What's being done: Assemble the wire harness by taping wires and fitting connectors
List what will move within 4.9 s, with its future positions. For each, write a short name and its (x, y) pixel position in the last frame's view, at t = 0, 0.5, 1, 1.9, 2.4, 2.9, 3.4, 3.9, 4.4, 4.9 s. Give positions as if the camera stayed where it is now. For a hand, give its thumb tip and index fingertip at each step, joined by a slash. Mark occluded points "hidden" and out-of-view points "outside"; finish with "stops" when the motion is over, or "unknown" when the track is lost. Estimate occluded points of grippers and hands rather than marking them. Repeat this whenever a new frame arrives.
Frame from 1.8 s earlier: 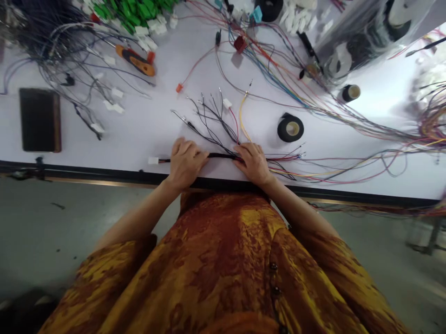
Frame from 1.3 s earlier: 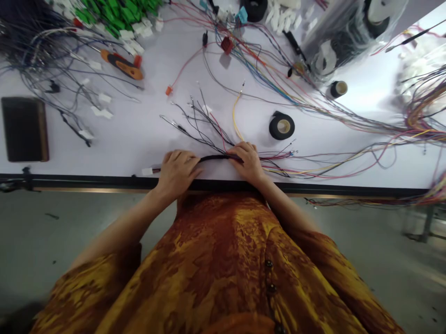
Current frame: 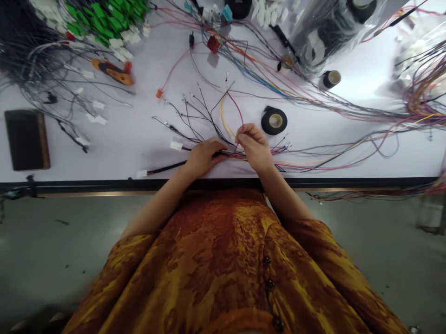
wire harness with black-taped branches and white connectors: (230, 154) (230, 154) (232, 156) (230, 156) (230, 157) (232, 157) (233, 158) stops
left hand: (226, 156)/(227, 152) (224, 152)/(224, 154) (225, 151)/(224, 155) (223, 152)/(224, 153) (220, 151)/(221, 150) (225, 158)/(224, 155) (229, 150)/(229, 153) (225, 150)/(228, 150) (231, 154)/(239, 157) (237, 139)/(238, 143)
right hand: (240, 132)/(243, 131) (244, 98)/(238, 99) (224, 102)/(222, 97) (234, 151)/(232, 144) (268, 133)/(264, 149) (212, 145)/(208, 131) (244, 137)/(243, 124) (242, 148)/(242, 149) (250, 137)/(253, 141) (252, 142)/(255, 143)

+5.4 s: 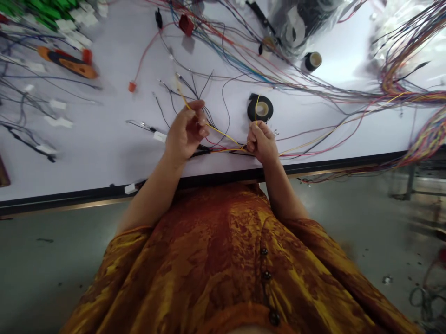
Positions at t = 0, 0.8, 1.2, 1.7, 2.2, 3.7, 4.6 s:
wire harness with black-taped branches and white connectors: (227, 149) (209, 151) (201, 150) (204, 149) (202, 149) (207, 146) (208, 135)
black tape roll with tan core: (261, 109) (261, 109) (261, 109) (261, 109) (261, 109) (181, 122) (165, 107)
left hand: (196, 109)/(200, 109) (137, 128)/(155, 137) (130, 131)/(147, 139) (131, 131)/(149, 139) (137, 133)/(153, 142) (149, 128)/(152, 127) (153, 111)/(153, 120)
right hand: (252, 120)/(253, 128) (176, 142)/(171, 135) (156, 137)/(164, 143) (164, 140)/(169, 145) (167, 140)/(173, 148) (178, 103)/(173, 103) (181, 139)/(179, 113)

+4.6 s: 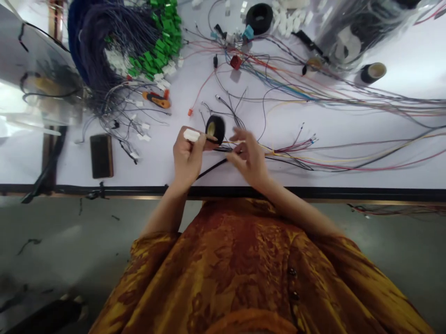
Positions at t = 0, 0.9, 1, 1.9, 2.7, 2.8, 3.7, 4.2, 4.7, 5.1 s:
wire harness with black-taped branches and white connectors: (245, 153) (253, 153) (253, 154) (255, 153) (255, 149) (256, 153) (246, 150) (251, 147) (244, 148) (245, 146)
black tape roll with tan core: (215, 131) (247, 133) (250, 135) (240, 140) (248, 128) (250, 131) (261, 139) (239, 128) (258, 137) (253, 142)
left hand: (206, 133)/(205, 139) (215, 138)/(214, 133) (228, 138)/(226, 133) (238, 151)/(239, 153) (232, 139)/(231, 142) (242, 148)/(237, 149) (238, 143)/(235, 135) (248, 136)/(247, 140) (233, 141)/(233, 143) (243, 142)/(239, 143)
right hand: (223, 154)/(224, 133) (251, 132)/(249, 121) (254, 133)/(253, 122) (246, 142)/(247, 136) (245, 150)/(246, 135) (250, 130)/(253, 118) (263, 134)/(268, 129) (250, 155)/(247, 152) (257, 136)/(262, 126) (251, 150)/(245, 135)

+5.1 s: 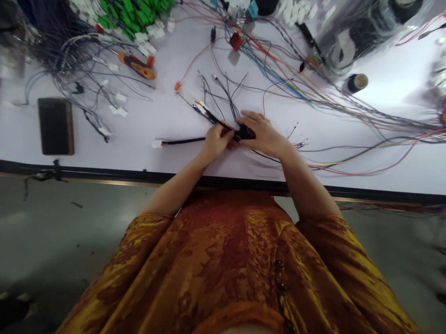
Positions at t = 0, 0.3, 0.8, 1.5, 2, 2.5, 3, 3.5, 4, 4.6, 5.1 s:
wire harness with black-taped branches and white connectors: (237, 136) (242, 136) (237, 137) (236, 132) (233, 131) (231, 139) (229, 147) (230, 149) (230, 148) (235, 146) (237, 140)
black tape roll with tan core: (246, 133) (251, 139) (268, 135) (294, 128) stops
left hand: (235, 132)/(232, 132) (242, 136)/(239, 134) (237, 130)/(235, 134) (231, 127)/(231, 129) (231, 122)/(225, 127) (204, 145)/(200, 142) (208, 172)/(211, 163) (211, 153)/(216, 151) (214, 149)/(218, 149) (220, 147)/(224, 142) (228, 142)/(227, 147)
right hand: (242, 141)/(239, 125) (245, 145)/(243, 137) (242, 144)/(241, 145) (237, 136)/(236, 132) (232, 133)/(230, 135) (233, 144)/(228, 136) (231, 152)/(227, 150) (230, 143)/(228, 144) (226, 140)/(226, 141) (244, 122)/(244, 124) (262, 158)/(255, 148)

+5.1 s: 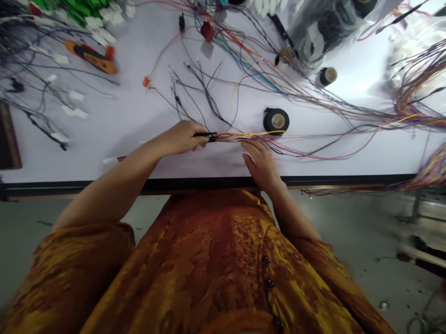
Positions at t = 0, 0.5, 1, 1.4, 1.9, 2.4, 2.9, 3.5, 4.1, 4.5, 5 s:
wire harness with black-taped branches and white connectors: (217, 137) (219, 119) (230, 93) (224, 100) (217, 97) (217, 135) (213, 137) (215, 137) (216, 141) stops
black tape roll with tan core: (277, 122) (277, 122) (199, 145) (220, 147) (243, 149) (263, 158) stops
left hand: (208, 140)/(208, 145) (207, 124)/(206, 131) (221, 95)/(217, 102) (211, 104)/(213, 103) (206, 100)/(211, 97) (203, 140)/(209, 136) (199, 142)/(207, 137) (199, 140)/(205, 138) (199, 142)/(205, 139) stops
right hand: (244, 154)/(237, 145) (225, 147)/(225, 150) (177, 102)/(170, 114) unknown

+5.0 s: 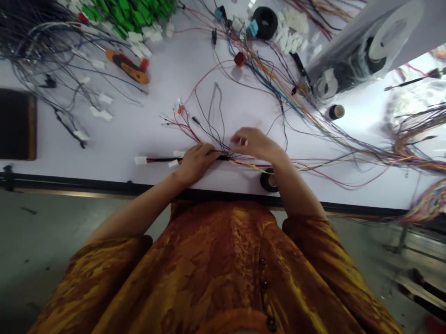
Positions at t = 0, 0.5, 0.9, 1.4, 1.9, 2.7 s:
left hand: (215, 158)/(220, 155) (214, 158)/(220, 154) (211, 159)/(218, 155) (216, 164)/(220, 158) (216, 163)/(220, 160) (201, 123)/(207, 129)
right hand: (238, 139)/(236, 139) (294, 107)/(290, 111) (232, 153)/(227, 148) (223, 152)/(223, 152) (235, 148)/(242, 153) (240, 142)/(241, 148)

